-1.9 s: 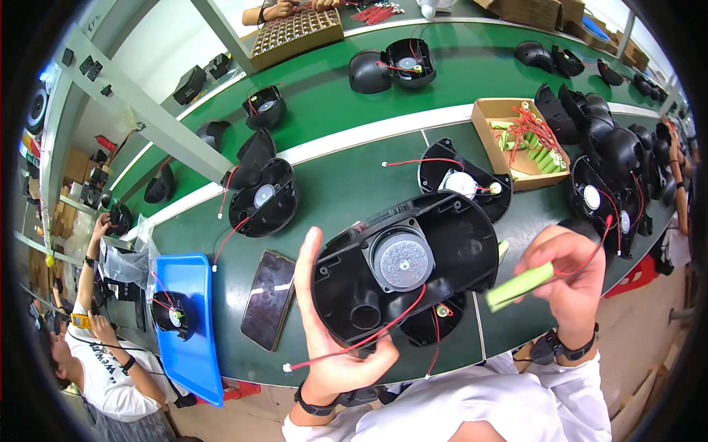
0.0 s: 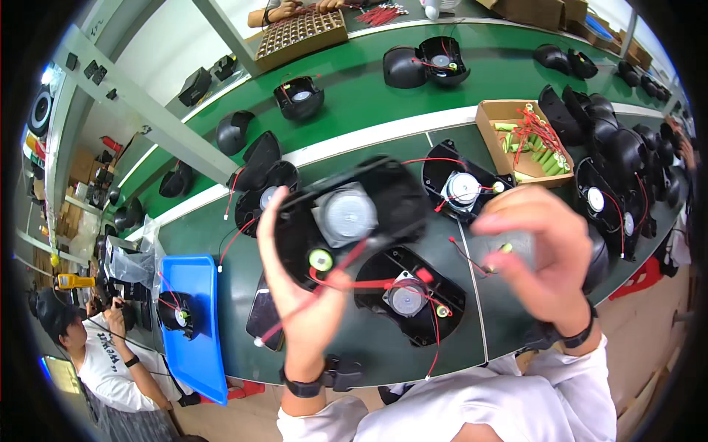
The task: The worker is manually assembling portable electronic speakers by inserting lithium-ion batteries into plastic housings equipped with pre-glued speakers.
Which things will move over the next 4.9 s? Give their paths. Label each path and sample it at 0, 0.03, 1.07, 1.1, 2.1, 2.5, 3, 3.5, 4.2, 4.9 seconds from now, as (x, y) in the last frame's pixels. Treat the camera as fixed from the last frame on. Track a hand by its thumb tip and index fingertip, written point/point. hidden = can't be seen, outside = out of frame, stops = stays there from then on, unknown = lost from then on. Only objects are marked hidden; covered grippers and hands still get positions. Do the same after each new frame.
black speaker housing: (348, 219) (337, 218) (319, 242) stops
green battery with red lead: (320, 261) (309, 256) (308, 274) stops
black speaker housing: (263, 201) (263, 201) (270, 198) (265, 199) (206, 279) (382, 294) (443, 313) (452, 301) (457, 303) (451, 290)
green battery with red lead: hidden hidden hidden hidden (577, 94) (546, 194) (438, 306) (439, 310) (459, 328) (441, 326)
left hand: (360, 261)/(300, 190) (345, 263)/(289, 196) (262, 238)/(250, 219) (262, 236)/(252, 216) (185, 309)/(197, 274) (321, 313)/(317, 235) (404, 325)/(432, 237) (414, 317)/(425, 233) (428, 322)/(427, 245) (445, 329)/(395, 240)
right hand: (470, 268)/(465, 230) (492, 252)/(490, 214) (582, 159)/(575, 142) (577, 159)/(570, 144) (592, 100)/(582, 87) (582, 201)/(580, 185) (480, 330)/(480, 316) (471, 345)/(492, 244) (463, 349)/(436, 270) (451, 344)/(460, 317)

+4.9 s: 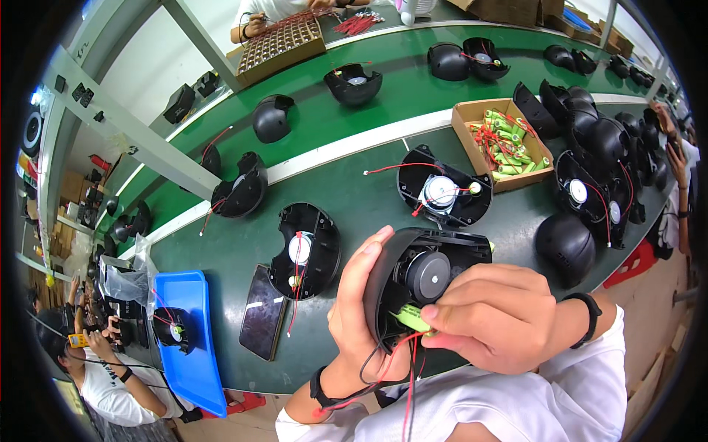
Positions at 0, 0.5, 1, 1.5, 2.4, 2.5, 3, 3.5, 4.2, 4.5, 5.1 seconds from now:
black speaker housing: (304, 251) (304, 251) (304, 251) (304, 251) (304, 251) (304, 251) (304, 251) (304, 251) (304, 251) (304, 251) (313, 99)
green battery with red lead: (293, 281) (293, 281) (293, 281) (293, 281) (293, 281) (293, 281) (293, 281) (293, 281) (293, 281) (293, 281) (288, 104)
black speaker housing: (424, 285) (417, 282) (430, 284) (416, 304) (231, 240) (236, 240) (241, 242) (226, 246) stops
green battery with red lead: (415, 319) (412, 318) (419, 327) (408, 339) (206, 246) (214, 245) (223, 246) (211, 266) stops
black speaker housing: (202, 166) (202, 166) (202, 166) (202, 166) (202, 166) (202, 166) (209, 164) (160, 135) (327, 339) (171, 320) (223, 282)
left hand: (425, 324)/(369, 243) (433, 327)/(358, 249) (450, 330)/(374, 252) (438, 337)/(371, 265) (219, 258)/(212, 241) (230, 259)/(217, 239) (241, 257)/(212, 241) (203, 272)/(215, 300) (316, 393)/(316, 277) (151, 332)/(176, 235) (204, 299)/(250, 221)
right hand: (431, 337)/(435, 311) (434, 336)/(434, 307) (429, 348)/(438, 325) (423, 354)/(395, 250) (278, 109)/(257, 91) (252, 123)/(240, 111) (253, 148)/(248, 144) (244, 77)/(247, 79) (371, 382)/(364, 358) (318, 198)/(334, 188) (346, 75)/(357, 88)

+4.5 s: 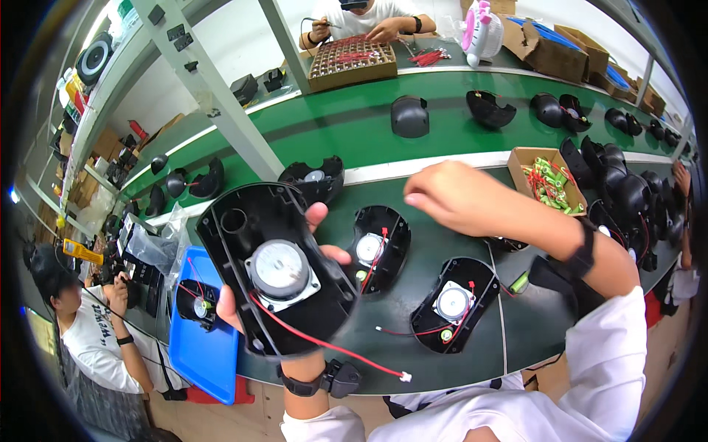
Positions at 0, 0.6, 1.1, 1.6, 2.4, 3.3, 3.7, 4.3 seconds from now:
black speaker housing: (376, 249) (400, 117) stops
green battery with red lead: (362, 275) (376, 116) (381, 104) stops
black speaker housing: (278, 271) (334, 265) (365, 260) (375, 266) (375, 266) (392, 275) (388, 272) (383, 273)
green battery with red lead: hidden hidden hidden hidden (576, 180) (420, 246) (414, 250) (401, 248)
left hand: (213, 288)/(272, 198) (283, 268)/(337, 208) (321, 250)/(361, 222) (337, 250)/(385, 229) (344, 251)/(385, 233) (366, 287)/(369, 230) (369, 289)/(364, 230) (355, 279)/(366, 232)
right hand: (409, 199)/(418, 196) (424, 103)/(431, 117) (379, 126)/(395, 143) (567, 190)/(560, 187) (575, 189)/(581, 182) (444, 254)/(440, 239) (415, 261)/(429, 244) (419, 271)/(428, 239)

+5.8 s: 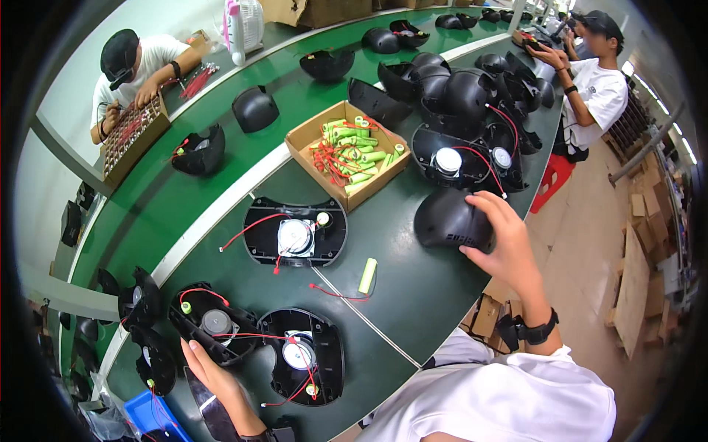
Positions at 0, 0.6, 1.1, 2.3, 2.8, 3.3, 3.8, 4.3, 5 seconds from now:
black speaker housing: (216, 324) (211, 331) (208, 332) (203, 335) (203, 336) (205, 338) (184, 348) (215, 326) (182, 340)
green battery with red lead: (186, 307) (182, 319) (180, 318) (176, 323) (177, 323) (178, 326) (164, 353) (193, 307) (158, 328)
black speaker housing with battery: (302, 355) (302, 355) (302, 355) (302, 355) (302, 355) (302, 355) (302, 355) (308, 336) (249, 365)
black domed plastic cover: (454, 221) (478, 197) (525, 74) (528, 87) (528, 87) hidden hidden hidden hidden
black speaker housing: (449, 160) (449, 160) (449, 160) (449, 160) (448, 167) (436, 226) (451, 221) (452, 205) (243, 276)
black speaker housing: (503, 158) (503, 158) (503, 158) (503, 158) (501, 140) (481, 174) (476, 170) (467, 160) (189, 145)
left hand: (190, 341)/(184, 336) (181, 354)/(179, 332) (187, 349)/(185, 329) (178, 368)/(162, 335) (180, 360)/(165, 330) (190, 367)/(167, 334) (326, 405)/(234, 363) (318, 372)/(289, 333) (254, 392)/(234, 354)
right hand: (471, 248)/(476, 200) (518, 178)/(486, 170) (524, 66)/(546, 70) (484, 168)/(478, 124) (483, 173)/(469, 152) (481, 220)/(460, 195) (488, 207)/(476, 173) (482, 189)/(470, 160) (277, 154)/(236, 127)

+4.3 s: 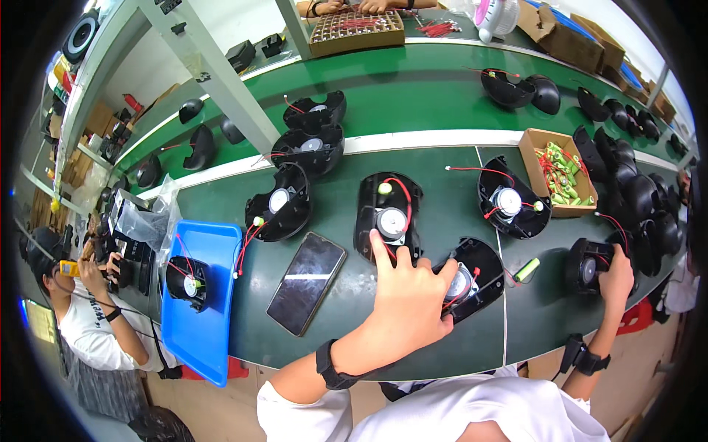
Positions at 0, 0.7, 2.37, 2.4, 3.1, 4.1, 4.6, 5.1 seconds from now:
black speaker housing: (388, 219) (344, 208) (352, 216) stops
green battery with red lead: (385, 189) (330, 181) (365, 186) stops
black speaker housing with battery: (465, 282) (396, 271) (402, 282) stops
black speaker housing: (590, 267) (524, 197) (424, 199) stops
black speaker housing: (617, 243) (550, 93) (478, 127) stops
green battery with red lead: (527, 270) (527, 270) (639, 101) (636, 97) (635, 75) (632, 84) (586, 149) (555, 151)
black speaker housing: (315, 113) (315, 113) (315, 113) (315, 113) (364, 88) (584, 133) (567, 170) (557, 156)
left hand: (438, 318)/(445, 269) (367, 297)/(391, 253) (291, 27)/(293, 38) (302, 36)/(302, 46) (341, 81)/(321, 80) (563, 146)/(563, 87) (533, 105)/(527, 119) (526, 96)/(523, 103)
right hand: (610, 274)/(616, 245) (575, 144)/(563, 105) (650, 117)/(632, 82) (645, 110)/(627, 76) (606, 81)/(596, 59) (632, 93)/(622, 67) (583, 173)/(594, 148) (552, 185)/(570, 162)

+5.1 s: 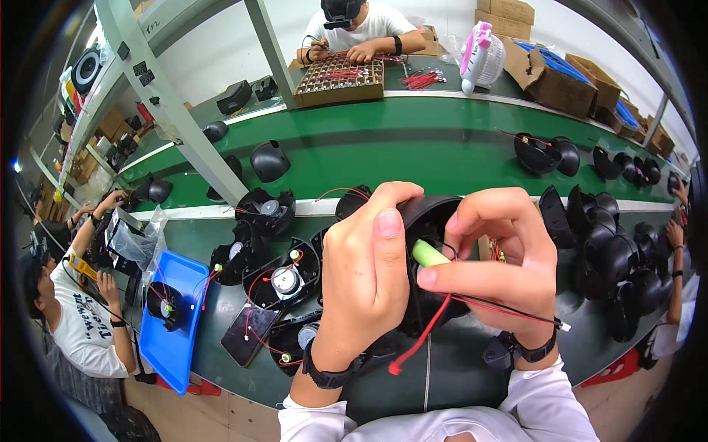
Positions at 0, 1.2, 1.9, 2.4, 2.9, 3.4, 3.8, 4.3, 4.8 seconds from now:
green battery with red lead: (431, 256) (374, 216) (352, 126) (386, 139) stops
black speaker housing: (429, 263) (476, 223) (368, 142) (404, 149) stops
black speaker housing: hidden hidden (249, 172) (249, 172) (255, 166) (272, 127) (367, 92) (412, 255) (424, 280)
green battery with red lead: hidden hidden hidden hidden hidden (539, 203) (561, 174) (583, 156) (498, 229)
left hand: (391, 205)/(416, 199) (329, 203)/(320, 167) (319, 127)/(331, 133) (303, 129)/(293, 134) (268, 180)/(251, 171) (288, 126)/(269, 122) (315, 124)/(303, 91) (390, 325)/(400, 297) (389, 342)/(415, 340)
right hand: (427, 288)/(429, 277) (575, 216)/(607, 135) (526, 220)/(519, 211) (524, 219)/(517, 218) (518, 231)/(520, 226) (544, 210)/(548, 200) (559, 174)/(555, 165) (583, 152)/(571, 143) (511, 250)/(527, 229)

